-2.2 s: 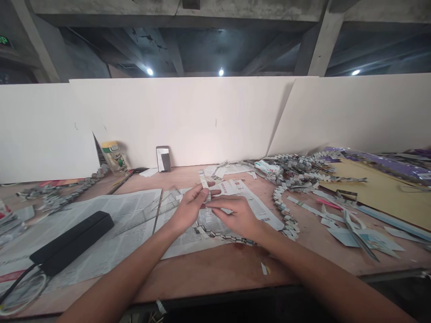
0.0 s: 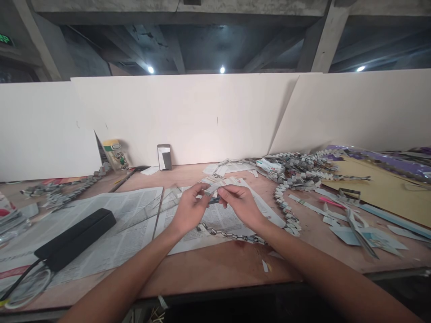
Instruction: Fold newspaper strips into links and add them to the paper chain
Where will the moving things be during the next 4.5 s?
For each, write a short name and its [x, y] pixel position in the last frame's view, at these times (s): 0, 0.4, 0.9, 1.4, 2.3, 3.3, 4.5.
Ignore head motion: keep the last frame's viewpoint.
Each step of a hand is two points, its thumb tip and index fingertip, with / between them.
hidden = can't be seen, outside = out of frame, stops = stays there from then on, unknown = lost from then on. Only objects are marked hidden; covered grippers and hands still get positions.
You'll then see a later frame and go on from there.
folded newspaper strip link: [213, 188] [216, 194] [215, 194] [216, 196] [217, 194] [225, 190] [215, 191]
left hand: [214, 192]/[214, 189] [217, 193]/[221, 193] [216, 191]/[216, 189] [217, 192]/[217, 195] [217, 194]/[217, 202] [212, 188]/[212, 193] [217, 183]/[214, 187]

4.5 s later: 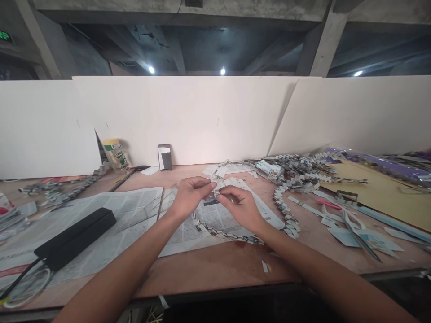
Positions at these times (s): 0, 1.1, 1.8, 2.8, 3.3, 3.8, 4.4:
folded newspaper strip link: [216, 191] [220, 183] [218, 190] [215, 202] [215, 193] [224, 210] [218, 189]
zigzag newspaper chain: [248, 240] [248, 240] [248, 240] [248, 249] [252, 272] [255, 256] [253, 255]
left hand: [218, 184]/[216, 187] [217, 188]/[218, 186] [217, 191]/[216, 196] [189, 191]/[187, 193] [210, 180]/[210, 189] [215, 181]/[219, 182] [200, 177]/[199, 182]
right hand: [218, 197]/[218, 199] [226, 186]/[227, 186] [221, 189]/[221, 197] [219, 197]/[219, 202] [213, 208]/[212, 213] [213, 206]/[209, 210] [224, 188]/[227, 191]

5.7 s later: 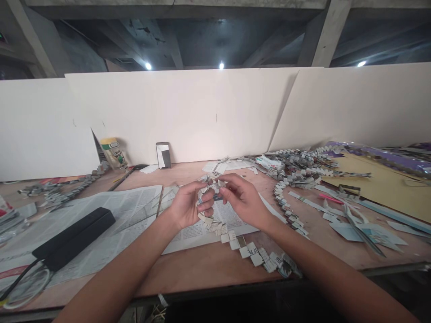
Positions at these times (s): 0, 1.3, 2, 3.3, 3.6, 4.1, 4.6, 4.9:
folded newspaper strip link: [219, 184] [216, 191] [215, 191] [214, 197] [216, 193] [216, 191] [213, 197] [211, 201]
left hand: [209, 184]/[212, 186] [204, 183]/[211, 190] [210, 193]/[215, 191] [208, 202]/[210, 194] [211, 193]/[215, 193] [213, 190]/[216, 198] [208, 200]/[216, 196] [206, 204]/[215, 198]
right hand: [222, 189]/[216, 181] [216, 196]/[221, 199] [221, 196]/[218, 197] [224, 198]/[216, 198] [225, 196]/[219, 196] [223, 194]/[222, 196] [220, 199]/[217, 202] [218, 202]/[215, 206]

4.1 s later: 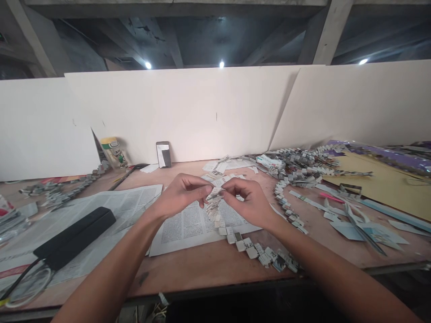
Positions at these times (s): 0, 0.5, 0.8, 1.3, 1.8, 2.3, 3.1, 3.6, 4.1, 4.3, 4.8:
folded newspaper strip link: [216, 190] [213, 196] [211, 200] [215, 196] [213, 200] [209, 203] [211, 207] [207, 208] [206, 205] stops
zigzag newspaper chain: [252, 249] [252, 249] [252, 248] [253, 249] [256, 246] [275, 254] [278, 252] [279, 253] [283, 252] [283, 253] [277, 248]
left hand: [213, 190]/[216, 197] [208, 199]/[217, 195] [207, 203]/[215, 197] [211, 198]/[214, 200] [199, 200]/[206, 199] [194, 203]/[201, 205] [192, 205]/[201, 210] [191, 203]/[201, 208] [194, 200]/[200, 205] stops
right hand: [223, 193]/[222, 196] [220, 199]/[217, 201] [218, 202]/[215, 205] [221, 198]/[218, 201] [223, 200]/[217, 202] [225, 203]/[217, 213] [229, 213]/[226, 221] [228, 211]/[227, 224] [226, 206]/[230, 218] [226, 205]/[228, 217] [226, 202]/[222, 212]

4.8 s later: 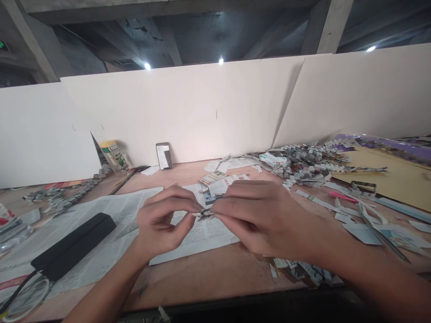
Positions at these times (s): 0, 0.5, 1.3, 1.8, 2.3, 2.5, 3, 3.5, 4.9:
folded newspaper strip link: [207, 212] [206, 208] [207, 201] [206, 201] [209, 186] [215, 188] [221, 200] [219, 200] [210, 190]
zigzag newspaper chain: [288, 267] [279, 260] [270, 257] [269, 257] [262, 258] [256, 264] [246, 272] [246, 274] [254, 272]
left hand: [193, 210]/[201, 212] [195, 207]/[204, 207] [204, 200]/[204, 199] [204, 199]/[202, 197] [203, 195]/[207, 187] [209, 205]/[212, 188] [212, 215]/[220, 204] [208, 212]/[217, 202] [206, 197]/[207, 185]
right hand: [228, 211]/[224, 222] [226, 206]/[223, 216] [221, 200]/[217, 209] [221, 199]/[217, 209] [218, 189]/[214, 192] [219, 189]/[216, 190] [223, 198]/[218, 196] [223, 200]/[220, 197] [215, 191]/[214, 190]

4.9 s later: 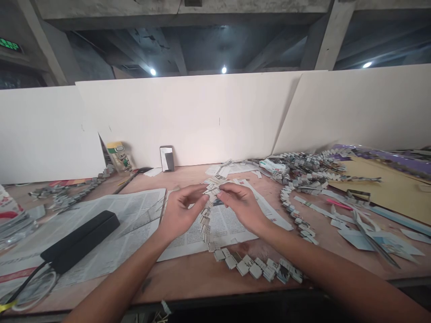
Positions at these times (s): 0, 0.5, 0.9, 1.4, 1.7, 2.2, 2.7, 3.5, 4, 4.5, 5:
folded newspaper strip link: [213, 191] [212, 187] [213, 195] [209, 193] [205, 198] [207, 191] [212, 194] [213, 196] stops
left hand: [210, 198]/[210, 187] [205, 192]/[206, 182] [209, 196]/[213, 189] [205, 195]/[209, 189] [201, 192]/[202, 187] [206, 192]/[205, 184] [208, 194]/[207, 192] [208, 198]/[209, 196] [210, 200]/[214, 194] [207, 196]/[210, 195] [209, 193]/[210, 196]
right hand: [218, 192]/[216, 192] [220, 195]/[223, 189] [217, 197]/[222, 198] [226, 201]/[215, 200] [227, 201]/[211, 197] [222, 201]/[207, 198] [218, 195]/[218, 202] [216, 199]/[215, 195] [217, 201]/[214, 201] stops

